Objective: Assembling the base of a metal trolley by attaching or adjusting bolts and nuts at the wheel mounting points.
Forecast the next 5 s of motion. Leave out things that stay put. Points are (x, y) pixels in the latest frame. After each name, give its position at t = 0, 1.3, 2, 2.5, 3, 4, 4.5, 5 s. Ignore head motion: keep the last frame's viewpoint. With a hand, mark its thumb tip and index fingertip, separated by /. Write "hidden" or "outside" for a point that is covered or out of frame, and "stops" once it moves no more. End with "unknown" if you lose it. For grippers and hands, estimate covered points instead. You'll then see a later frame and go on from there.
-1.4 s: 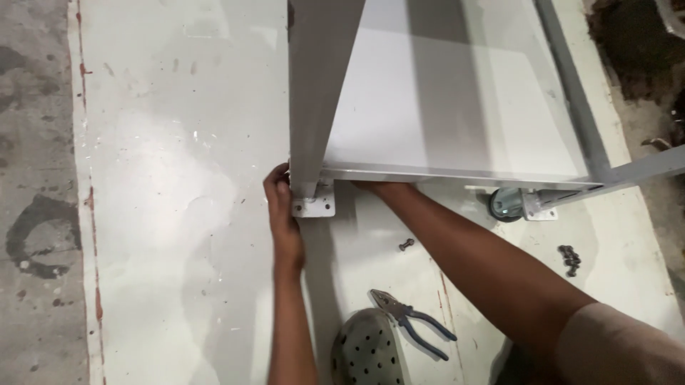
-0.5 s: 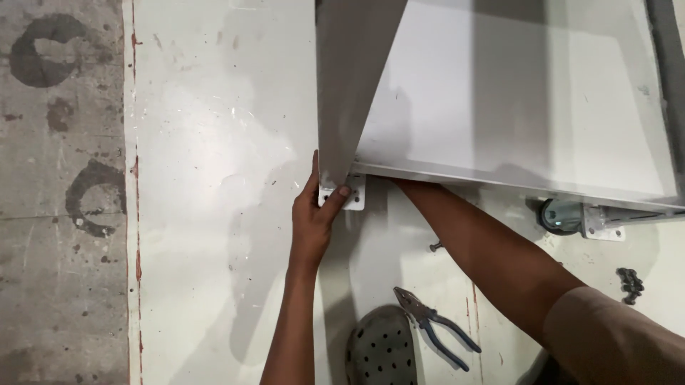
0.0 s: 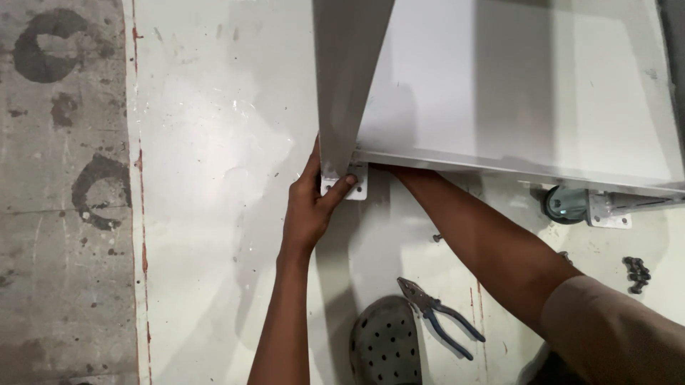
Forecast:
blue-handled pliers: (431, 308) (431, 308) (445, 242) (372, 162) (374, 162) (415, 194) (376, 262) (349, 256)
left hand: (355, 178)/(325, 131) (313, 128)/(324, 137) (306, 127)/(323, 127) (281, 131)/(322, 131) (267, 139)/(304, 126) (307, 129)/(320, 148) (292, 147)/(299, 146) (323, 237)/(326, 230)
right hand: (360, 157)/(363, 146) (464, 256)/(462, 247) (436, 274)/(431, 238) (387, 182)/(381, 155) (386, 180)/(376, 160) (422, 221)/(422, 188) (382, 291)/(377, 247) (362, 159)/(365, 145)

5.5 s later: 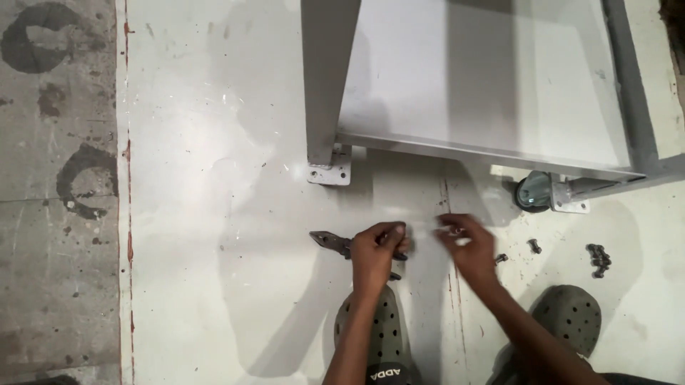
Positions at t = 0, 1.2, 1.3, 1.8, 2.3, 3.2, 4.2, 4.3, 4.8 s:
bunch of bolts and nuts: (598, 260) (598, 260) (598, 260) (598, 260) hidden hidden (502, 248) (503, 247) (489, 246)
left hand: (400, 229)/(401, 224) (417, 231)/(416, 223) (417, 231)/(416, 222) (411, 224)/(411, 217) (431, 247)/(429, 224) (433, 260)/(428, 255) (472, 231)/(489, 231) (467, 229)/(486, 228) (429, 234)/(466, 204)
right hand: (430, 237)/(431, 221) (429, 229)/(425, 232) (437, 228)/(429, 236) (439, 236)/(419, 209) (582, 228)/(580, 230) (535, 250)/(539, 234) (516, 251)/(509, 236) (523, 250)/(513, 232) (560, 224)/(510, 203)

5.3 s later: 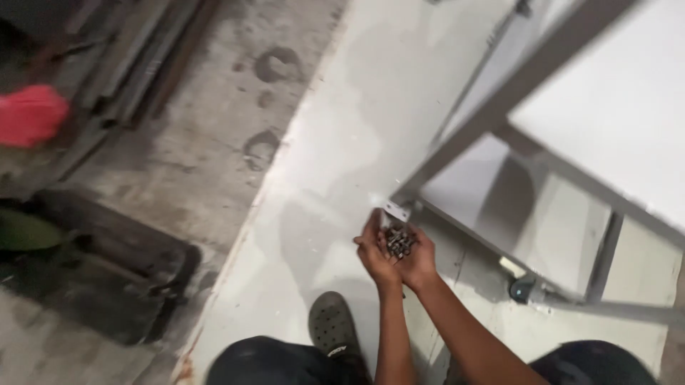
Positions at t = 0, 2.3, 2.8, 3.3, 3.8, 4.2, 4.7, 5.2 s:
bunch of bolts and nuts: (397, 241) outside outside outside hidden hidden hidden hidden
right hand: (406, 226)/(392, 227) outside outside outside outside outside outside (530, 198)/(511, 227)

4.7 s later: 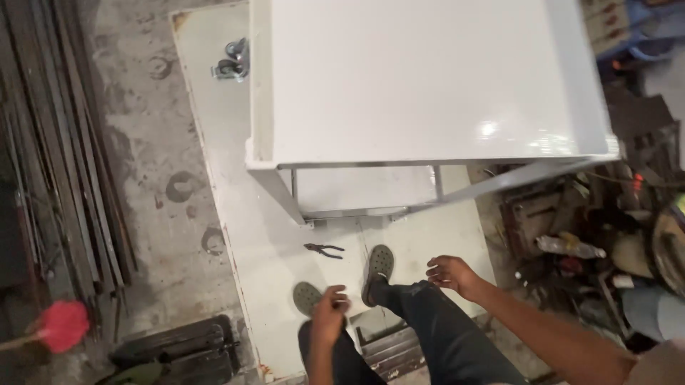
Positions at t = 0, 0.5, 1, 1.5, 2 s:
caster wheel with metal plate: hidden hidden (312, 218) (313, 223) (277, 240)
grey metal trolley: (417, 107) (417, 107) (378, 104) (386, 103) (381, 118)
left hand: (346, 303)/(342, 289) (332, 241)/(318, 241) (318, 215)/(300, 217) (315, 218)/(303, 217) (287, 243)/(273, 241)
right hand: (430, 265)/(425, 267) (361, 200)/(365, 213) (362, 203)/(359, 204) (362, 192)/(357, 195) (365, 198)/(357, 199)

